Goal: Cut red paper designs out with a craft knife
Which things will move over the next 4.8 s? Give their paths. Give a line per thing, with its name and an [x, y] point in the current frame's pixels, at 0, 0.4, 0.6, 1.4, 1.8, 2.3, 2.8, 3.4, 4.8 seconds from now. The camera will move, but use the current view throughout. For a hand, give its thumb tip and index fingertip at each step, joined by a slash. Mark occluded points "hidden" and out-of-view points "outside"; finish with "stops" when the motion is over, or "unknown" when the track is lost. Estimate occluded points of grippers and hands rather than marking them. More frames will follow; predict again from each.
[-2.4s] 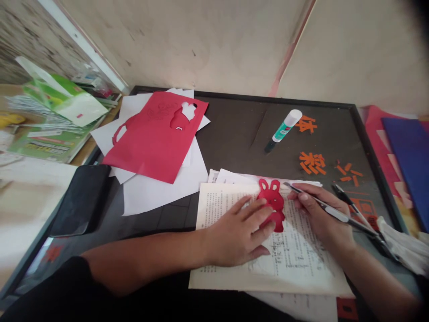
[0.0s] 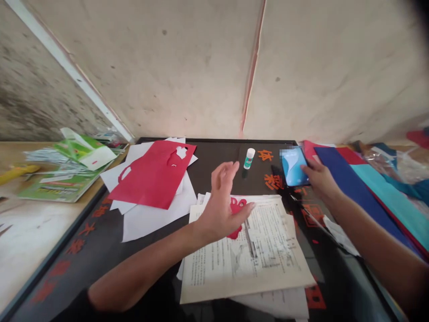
red paper rabbit cutout: [237, 215] [237, 215] [237, 215] [237, 218] [239, 225] [241, 222] [241, 216] [231, 208] [234, 222]
silver craft knife: [249, 241] [249, 241] [249, 241] [249, 241] [249, 241] [249, 241] [249, 241] hidden [247, 223]
black smartphone: [294, 166] [292, 155] stops
left hand: [252, 203]/[240, 165] [217, 223]/[222, 205] [219, 224]/[224, 206] [235, 254]/[237, 230] [234, 247]/[236, 225] [233, 228]/[233, 233] [231, 221]/[230, 233] [231, 209]/[231, 215] [203, 236]/[216, 227]
right hand: [297, 163]/[295, 162] [299, 150]/[301, 149] [296, 153]/[302, 150] [277, 167]/[289, 151] [246, 218]/[248, 210] [251, 213]/[254, 216] [252, 205]/[256, 211] [240, 223]/[242, 209] [269, 239]/[252, 245]

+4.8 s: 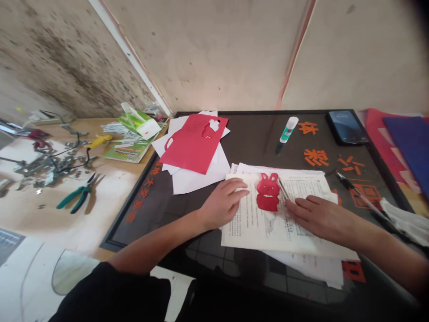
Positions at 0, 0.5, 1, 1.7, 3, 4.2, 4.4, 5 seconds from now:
silver craft knife: [284, 193] [340, 205] [327, 210] [311, 215] [297, 226] [293, 230] [293, 229] [299, 225]
left hand: [239, 198]/[252, 192] [245, 213]/[252, 207] [260, 240]/[269, 230] [265, 238]/[272, 219] [261, 235]/[270, 213] [261, 236]/[271, 210] [262, 236]/[271, 212] [261, 235]/[273, 212]
right hand: [306, 212]/[286, 215] [351, 197]/[347, 200] unknown

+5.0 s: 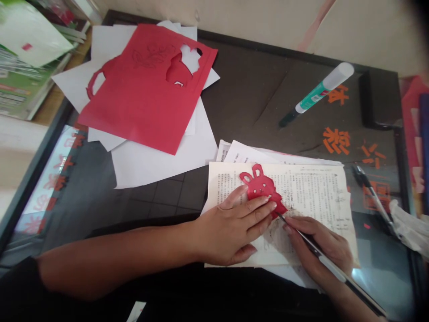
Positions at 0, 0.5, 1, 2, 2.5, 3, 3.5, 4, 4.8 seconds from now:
red paper rabbit cutout: [263, 190] [264, 190] [264, 190] [264, 192] [259, 195] [257, 197] stops
silver craft knife: [325, 260] [326, 267] [330, 267] [341, 263] [323, 264] [319, 263] [312, 267] [317, 269] [312, 267]
right hand: [290, 229]/[286, 222] [293, 232]/[286, 227] [295, 232]/[287, 229] [307, 234]/[300, 230] [292, 228]/[289, 223] [290, 227]/[287, 222] [287, 229]/[285, 229] stops

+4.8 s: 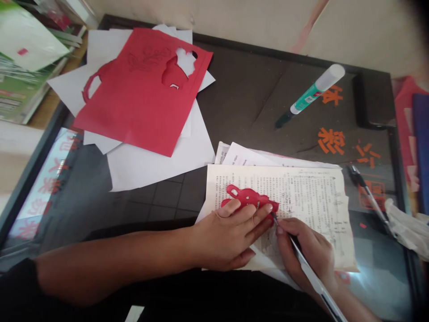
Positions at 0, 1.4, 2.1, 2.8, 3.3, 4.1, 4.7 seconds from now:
red paper rabbit cutout: [251, 199] [273, 237] [283, 241] [283, 246] [274, 243] [285, 215] [279, 187]
silver craft knife: [308, 267] [355, 253] [372, 252] [386, 251] outside [341, 250] [399, 279]
left hand: [256, 252]/[271, 219] [297, 222]/[286, 215] [308, 238]/[299, 235] [315, 243]/[293, 243] [296, 240]/[289, 239] [270, 213]/[285, 204] [290, 236]/[297, 213]
right hand: [282, 230]/[278, 230] [307, 220]/[309, 219] [318, 229]/[324, 225] [329, 227]/[335, 225] [379, 256]/[394, 258] [300, 218]/[313, 225] [353, 232]/[334, 212]

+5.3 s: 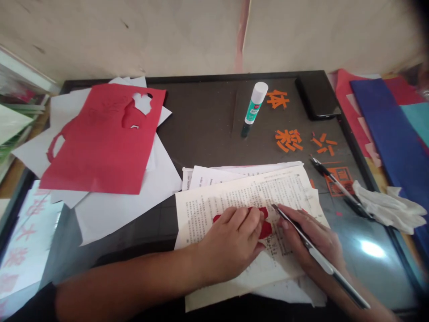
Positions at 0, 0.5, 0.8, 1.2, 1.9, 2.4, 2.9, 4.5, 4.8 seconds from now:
red paper rabbit cutout: [255, 222] [255, 222] [255, 222] [254, 223] [254, 223] [254, 223] [255, 223] [231, 208] [226, 214]
silver craft knife: [318, 256] [309, 257] [306, 256] [302, 265] [302, 272] [303, 273] [311, 277] [375, 245] [277, 198]
left hand: [264, 244]/[262, 216] [265, 244]/[261, 216] [264, 243]/[261, 214] [265, 242]/[261, 214] [265, 241]/[261, 213] [264, 241]/[261, 214] [265, 242]/[262, 211] [232, 226]/[226, 197] [219, 218]/[215, 196]
right hand: [286, 223]/[276, 208] [279, 225]/[269, 210] [278, 224]/[267, 210] [278, 226]/[266, 214] [277, 229]/[267, 219] [280, 233]/[269, 222] [283, 237]/[272, 226] [310, 212]/[316, 208] [251, 190]/[250, 189]

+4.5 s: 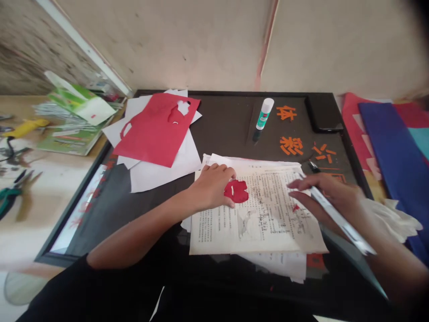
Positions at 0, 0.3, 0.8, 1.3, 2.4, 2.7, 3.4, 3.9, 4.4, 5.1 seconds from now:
red paper rabbit cutout: [235, 191] [230, 192] [233, 192] [240, 190] [239, 189] [239, 189] [237, 191] [235, 194] [235, 187] [253, 196]
silver craft knife: [338, 217] [271, 183] [307, 211] [276, 200] [263, 215] [264, 218] [266, 196] [262, 197] [276, 187] [304, 196]
left hand: [233, 205]/[232, 181] [224, 194]/[224, 177] [243, 226]/[244, 197] [247, 224]/[245, 193] [247, 222]/[245, 191] [247, 223]/[245, 192] [239, 199]/[234, 180] [237, 200]/[235, 183] [231, 194]/[235, 175] [246, 199]/[251, 163]
right hand: [293, 192]/[300, 191] [252, 174]/[251, 175] [274, 191]/[264, 182] [255, 188]/[246, 181] [253, 200]/[238, 186] [254, 202]/[239, 186] [250, 185]/[243, 180] [247, 184]/[241, 181] [252, 178]/[256, 170] [281, 185]/[270, 182]

